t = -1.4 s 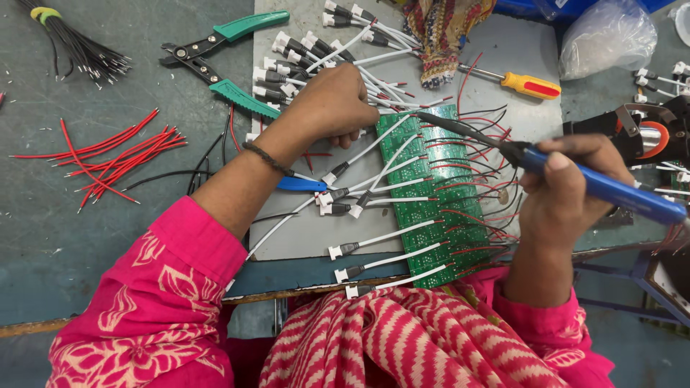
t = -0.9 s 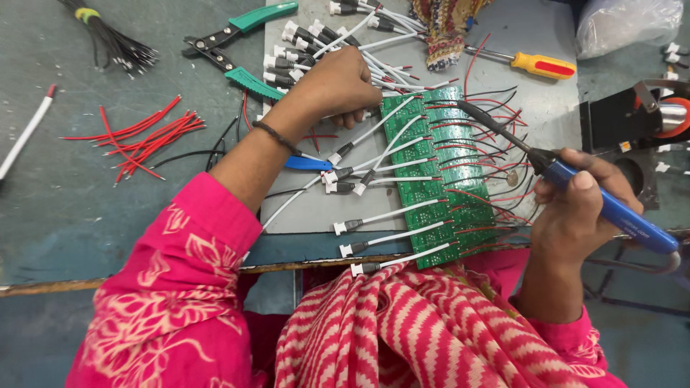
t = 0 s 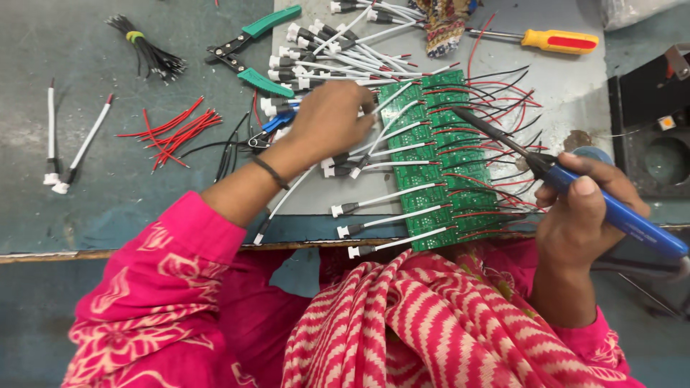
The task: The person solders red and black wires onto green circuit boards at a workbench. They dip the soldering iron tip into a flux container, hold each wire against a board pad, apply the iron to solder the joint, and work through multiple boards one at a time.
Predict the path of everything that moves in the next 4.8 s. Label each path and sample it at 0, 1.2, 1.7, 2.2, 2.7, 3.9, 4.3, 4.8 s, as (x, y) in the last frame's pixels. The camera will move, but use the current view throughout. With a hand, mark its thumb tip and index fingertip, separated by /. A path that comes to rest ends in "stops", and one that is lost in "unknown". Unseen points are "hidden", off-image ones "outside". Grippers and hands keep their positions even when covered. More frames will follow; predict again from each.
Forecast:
white connector cable: (369, 113) (320, 119) hidden hidden hidden (350, 112) stops
left hand: (373, 117)/(368, 112) (329, 100)/(332, 95) (327, 104)/(322, 98) (323, 111)/(324, 105) (308, 115)/(312, 109) (361, 73)/(365, 69) (366, 66)/(366, 66) (396, 28)/(395, 21)
right hand: (588, 184)/(570, 168) (598, 179)/(577, 166) (601, 180)/(582, 165) (606, 184)/(586, 169) (602, 184)/(589, 164) (590, 198)/(572, 183) (593, 200)/(577, 182) (578, 209)/(588, 173)

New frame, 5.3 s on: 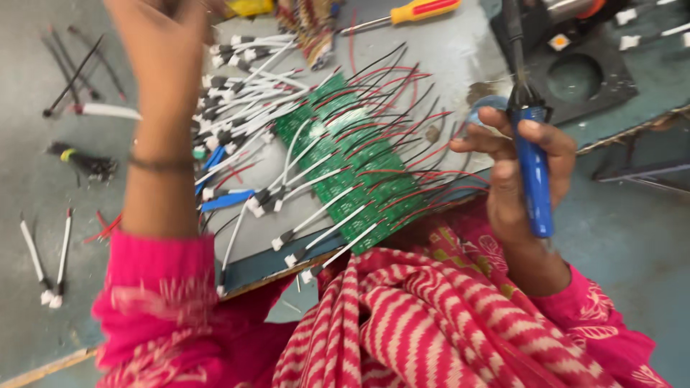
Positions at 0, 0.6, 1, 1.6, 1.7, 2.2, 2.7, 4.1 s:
blue soldering iron: (527, 124) (541, 139) (554, 141) (588, 148) (588, 148) (588, 148) (591, 146) (638, 86)
white connector cable: (299, 86) (363, 144) (397, 136) (411, 99) (417, 98) (422, 101) (393, 101) (248, 199)
white connector cable: (121, 112) (163, 129) stops
left hand: (253, 5)/(258, 24) (426, 154)/(436, 143) (449, 161)/(460, 152) (446, 141)/(441, 141) (451, 143)/(444, 143) (453, 147)/(446, 147) (432, 142)/(435, 137) (299, 226)/(301, 215)
right hand: (499, 169)/(529, 131) (476, 182)/(529, 164) (484, 181)/(546, 157) (514, 174)/(579, 155) (513, 174)/(580, 155) (514, 174)/(582, 154) (517, 172)/(583, 153) (618, 70)/(615, 69)

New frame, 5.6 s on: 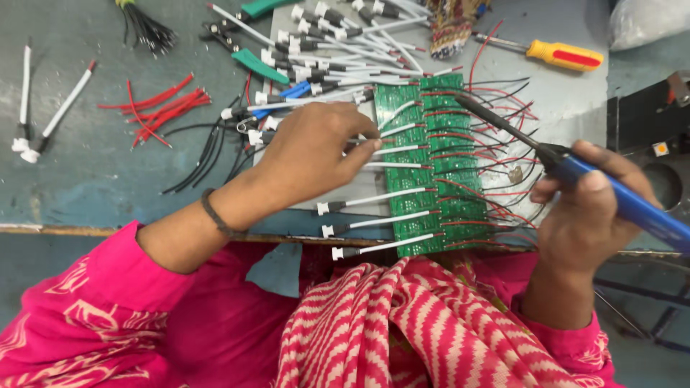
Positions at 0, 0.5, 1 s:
blue soldering iron: (571, 170) (555, 153) (542, 153)
white connector cable: (318, 138) (318, 104) (320, 106)
left hand: (372, 146)/(371, 138) (364, 101)/(371, 93) (366, 107)/(364, 100)
right hand: (603, 180)/(600, 162) (575, 159)/(573, 142) (560, 156)/(556, 142)

